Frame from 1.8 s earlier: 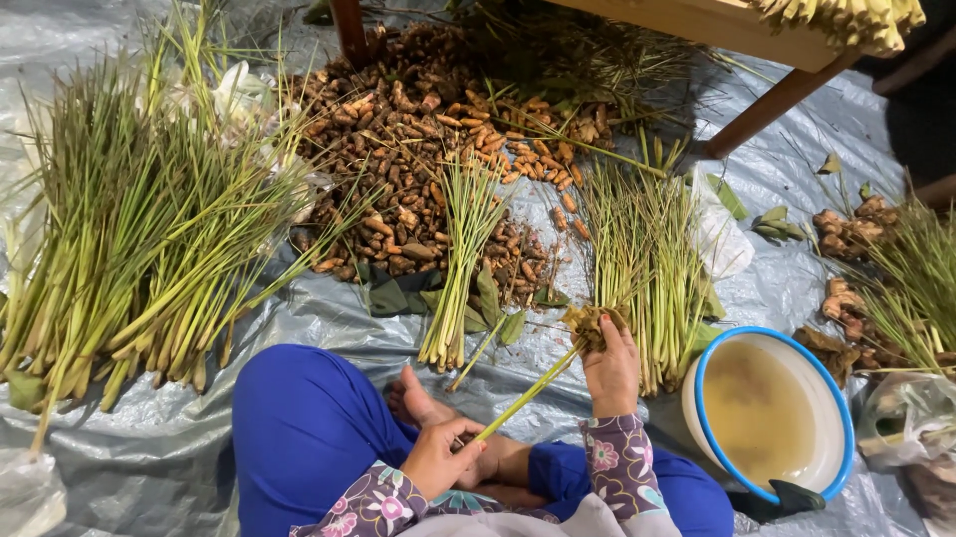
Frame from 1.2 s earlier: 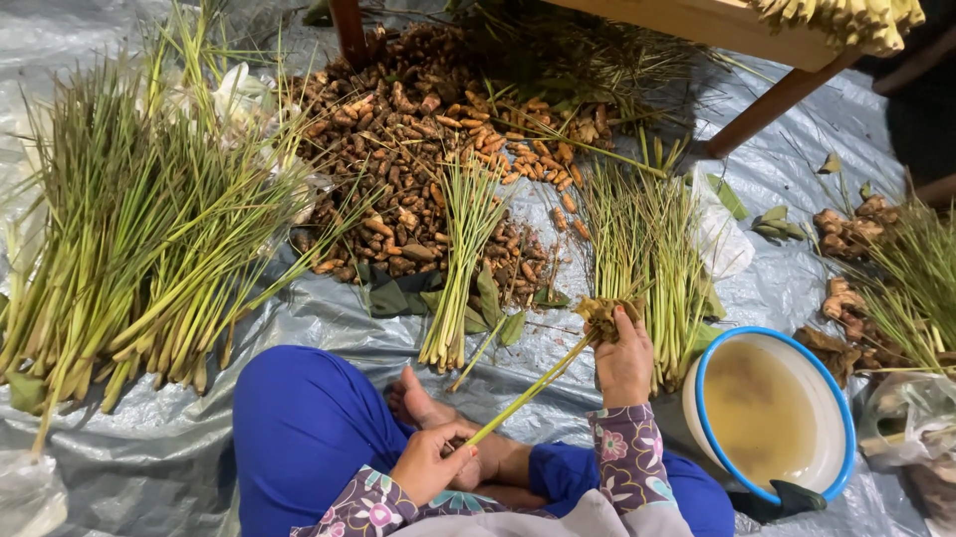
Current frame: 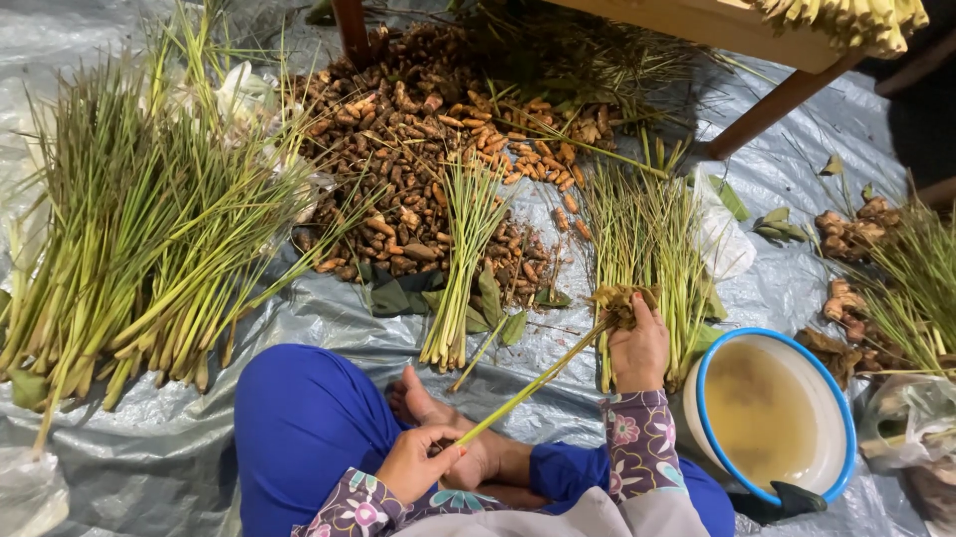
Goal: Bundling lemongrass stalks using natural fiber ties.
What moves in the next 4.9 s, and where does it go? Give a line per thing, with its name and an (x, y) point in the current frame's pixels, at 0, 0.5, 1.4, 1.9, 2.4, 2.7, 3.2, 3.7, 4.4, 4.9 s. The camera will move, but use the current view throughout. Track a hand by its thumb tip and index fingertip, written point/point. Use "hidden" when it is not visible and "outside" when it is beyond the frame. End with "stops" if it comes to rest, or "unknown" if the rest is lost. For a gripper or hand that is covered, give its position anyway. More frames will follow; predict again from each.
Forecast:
lemongrass stalk: (529, 389) (495, 385) (589, 308) (590, 281) (598, 290) (596, 301) (588, 286) (581, 270) (583, 291) (580, 285)
crumpled brown fiber wad: (623, 306) (686, 298) (546, 357) (532, 385) (534, 383) (539, 378) (552, 372) (539, 381) stops
left hand: (464, 449)/(468, 438) (458, 437)/(459, 428) (500, 382)/(513, 388) (521, 396)/(529, 380) (522, 408)/(522, 395) (533, 417)/(522, 419) (546, 419)/(554, 415) (528, 413)/(535, 379) (539, 413)/(536, 405) (533, 414)/(532, 393)
right hand: (637, 297)/(639, 295) (698, 300)/(699, 288) (559, 350)/(548, 345) (533, 386)/(517, 373) (534, 376)/(524, 371) (546, 365)/(534, 366) (574, 358)/(542, 352) (532, 389)/(523, 373) (556, 363)/(525, 364) (536, 379)/(527, 374)

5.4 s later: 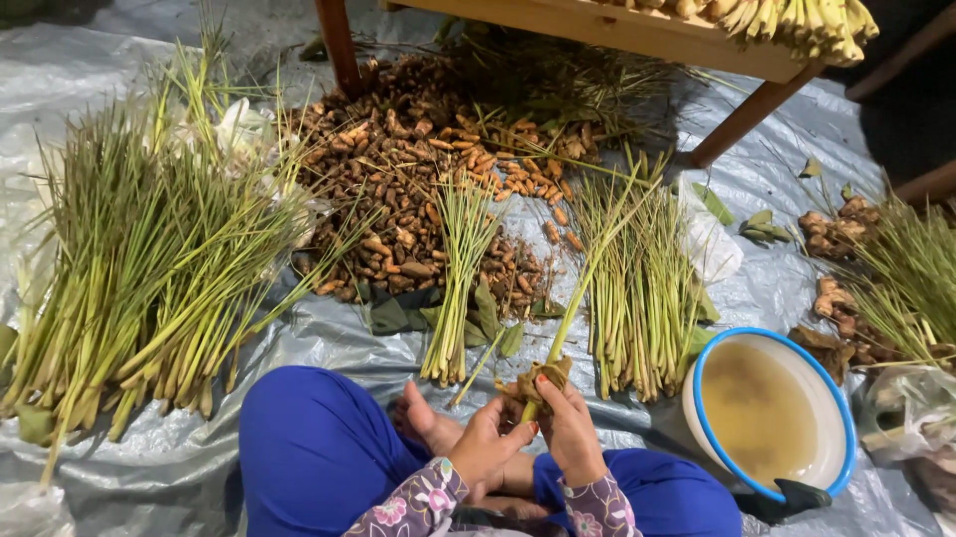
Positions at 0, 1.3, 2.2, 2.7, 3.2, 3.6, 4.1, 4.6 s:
lemongrass stalk: (578, 295) (580, 316) (577, 333) (562, 348) (548, 352) (540, 368) (508, 369) (480, 375)
crumpled brown fiber wad: (538, 388) (545, 383) (549, 378) (541, 382) (529, 383) (535, 372) (512, 351) (483, 357)
left hand: (533, 424)/(531, 407) (535, 454)/(531, 455) (532, 439)/(532, 448) (532, 439)/(536, 435) (526, 428)/(528, 438) (523, 437)/(522, 445) (497, 437)/(497, 439) (472, 419)/(482, 420)
right hand: (540, 380)/(531, 378) (548, 376)/(537, 377) (552, 369)/(539, 372) (545, 374)/(531, 376) (531, 375)/(521, 381) (537, 365)/(526, 370) (510, 345)/(496, 349) (480, 352)/(469, 356)

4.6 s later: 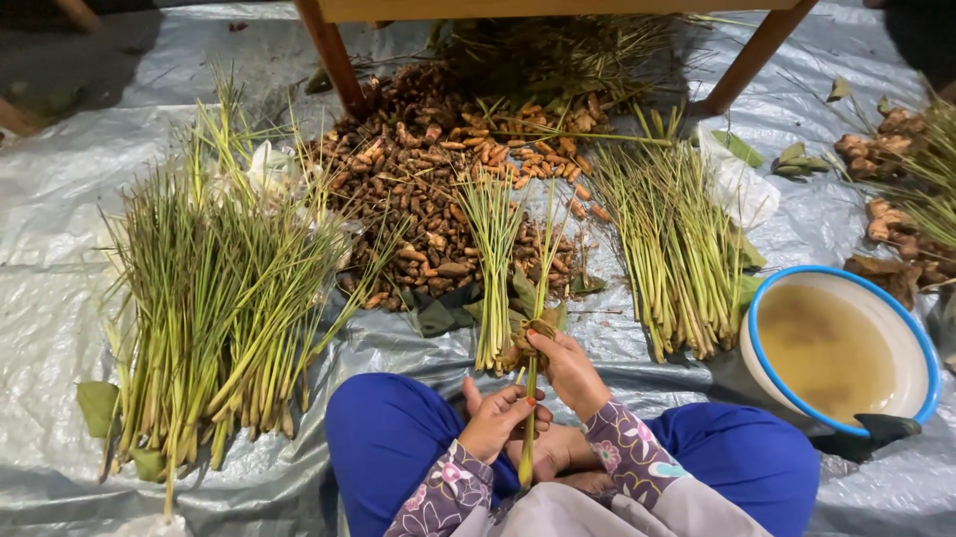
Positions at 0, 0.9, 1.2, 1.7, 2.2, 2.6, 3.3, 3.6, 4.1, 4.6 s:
lemongrass stalk: (533, 355) (536, 364) (535, 364) (534, 365) (529, 368) (526, 369) (524, 369) (522, 372) (519, 376) (517, 379)
crumpled brown fiber wad: (533, 337) (540, 327) (544, 325) (548, 322) (547, 321) (549, 319) (554, 315) (556, 312) (558, 310) (560, 305)
left hand: (533, 398)/(542, 398) (533, 395)/(539, 392) (532, 400)/(537, 396) (524, 405)/(531, 399) (516, 414)/(526, 409) (510, 419)/(519, 412) (501, 428)/(510, 424) (497, 431)/(507, 428) (493, 437)/(505, 435) (486, 444)/(498, 441)
right hand: (529, 333)/(519, 339) (537, 323)/(526, 330) (542, 320)/(530, 325) (545, 316)/(536, 317) (545, 314)/(536, 318) (545, 311)/(536, 315) (551, 307)/(542, 308) (558, 301)/(544, 303) (562, 298)/(549, 300) (564, 295)/(559, 295)

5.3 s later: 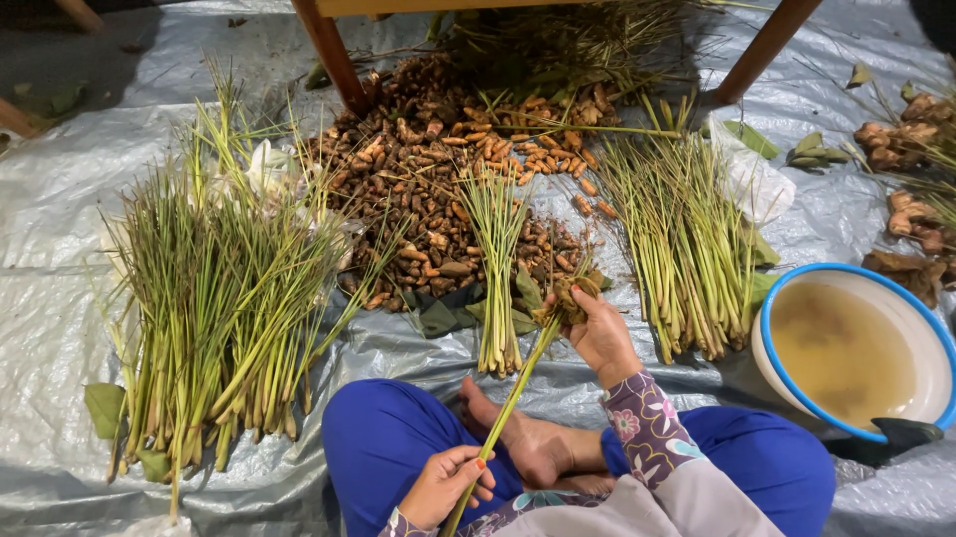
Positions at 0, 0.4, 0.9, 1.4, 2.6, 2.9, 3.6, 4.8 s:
lemongrass stalk: (517, 389) (517, 389) (516, 391) (512, 394) (493, 386) (489, 357) (562, 289) (533, 312)
crumpled brown fiber wad: (574, 297) (580, 291) (584, 285) (585, 282) (646, 254) (572, 318) (552, 319) (523, 370)
left hand: (483, 460)/(494, 458) (481, 463)/(492, 461) (478, 467)/(489, 465) (474, 465)/(487, 463) (466, 448)/(480, 443) (485, 388)/(495, 383) (517, 431)/(527, 421) (538, 428)/(537, 416)
right hand: (577, 289)/(566, 286) (583, 281)/(567, 279) (583, 275)/(573, 276) (587, 272)/(573, 271) (659, 245)/(646, 232) (584, 309)/(565, 293) (556, 310)/(534, 315) (522, 363)/(511, 366)

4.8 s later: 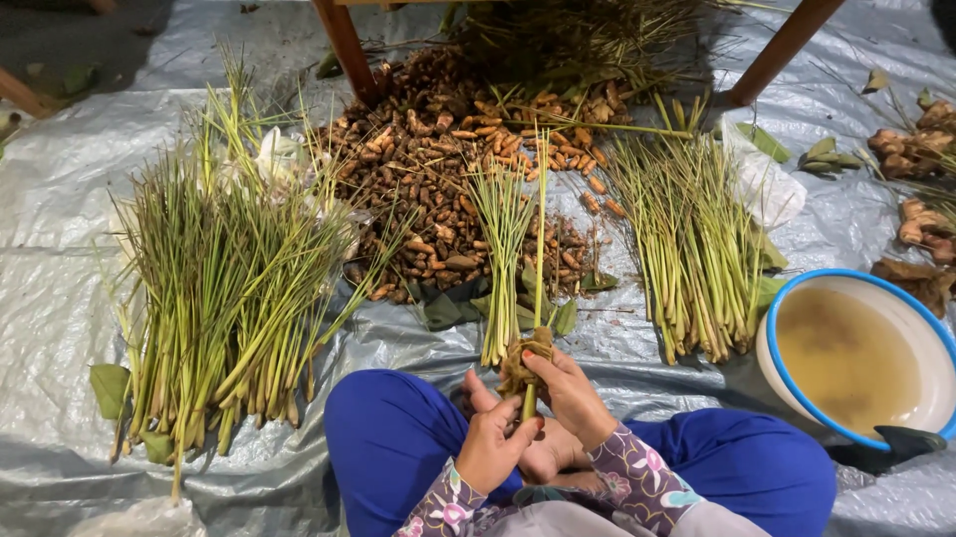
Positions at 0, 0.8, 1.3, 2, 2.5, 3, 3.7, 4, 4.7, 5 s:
lemongrass stalk: (538, 306) (545, 309) (544, 317) (544, 330) (545, 346) (543, 368) (545, 385) (540, 386) stops
crumpled brown fiber wad: (526, 362) (538, 357) (536, 361) (540, 355) (542, 350) (545, 347) (558, 332) stops
left hand: (539, 421)/(539, 408) (544, 444)/(548, 429) (531, 411)/(547, 419) (535, 420)/(543, 420) (531, 438)/(541, 433) (521, 456)/(526, 458) (516, 475)/(521, 477) (514, 458)/(525, 459) (511, 442)/(518, 448) (507, 450)/(514, 457)
right hand: (525, 355)/(514, 359) (536, 342)/(526, 345) (537, 345)/(527, 348) (540, 337)/(531, 333) (543, 333)/(529, 334) (545, 328)/(534, 332) (561, 318)/(551, 318) stops

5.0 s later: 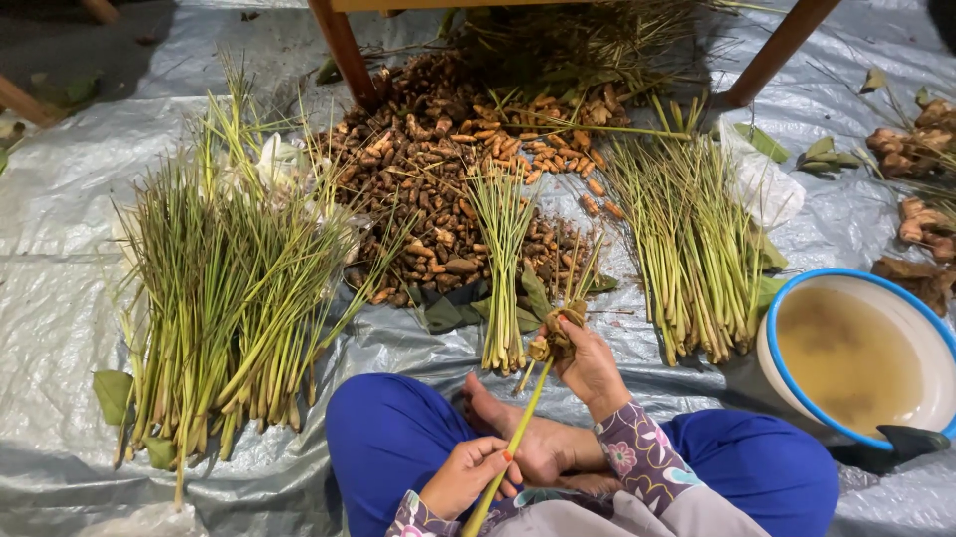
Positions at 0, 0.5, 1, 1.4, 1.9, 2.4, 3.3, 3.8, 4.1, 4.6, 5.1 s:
lemongrass stalk: (538, 389) (540, 393) (538, 398) (535, 400) (534, 401) (534, 402) (466, 365) (503, 268) (506, 269) hidden hidden
crumpled brown fiber wad: (557, 336) (567, 329) (576, 320) (585, 312) (589, 307) (595, 305) (651, 311) (617, 362) (620, 363) (638, 355) (696, 342)
left hand: (510, 454)/(517, 460) (507, 465)/(516, 470) (494, 474)/(502, 480) (478, 483)/(489, 488) (470, 491)/(480, 495) (466, 497)/(475, 500) (438, 424)/(453, 430) (507, 306)/(500, 303) (510, 308)/(502, 302) (533, 324)/(523, 311) (548, 358)/(538, 362)
right hand: (559, 319)/(549, 322) (575, 312)/(562, 312) (586, 305)/(570, 303) (591, 302)/(577, 298) (594, 297)/(581, 294) (600, 294)/(587, 290) (670, 299)/(654, 290) (620, 352)/(617, 348) (620, 354)/(618, 352) (631, 349)/(633, 341) (686, 340)/(695, 339)

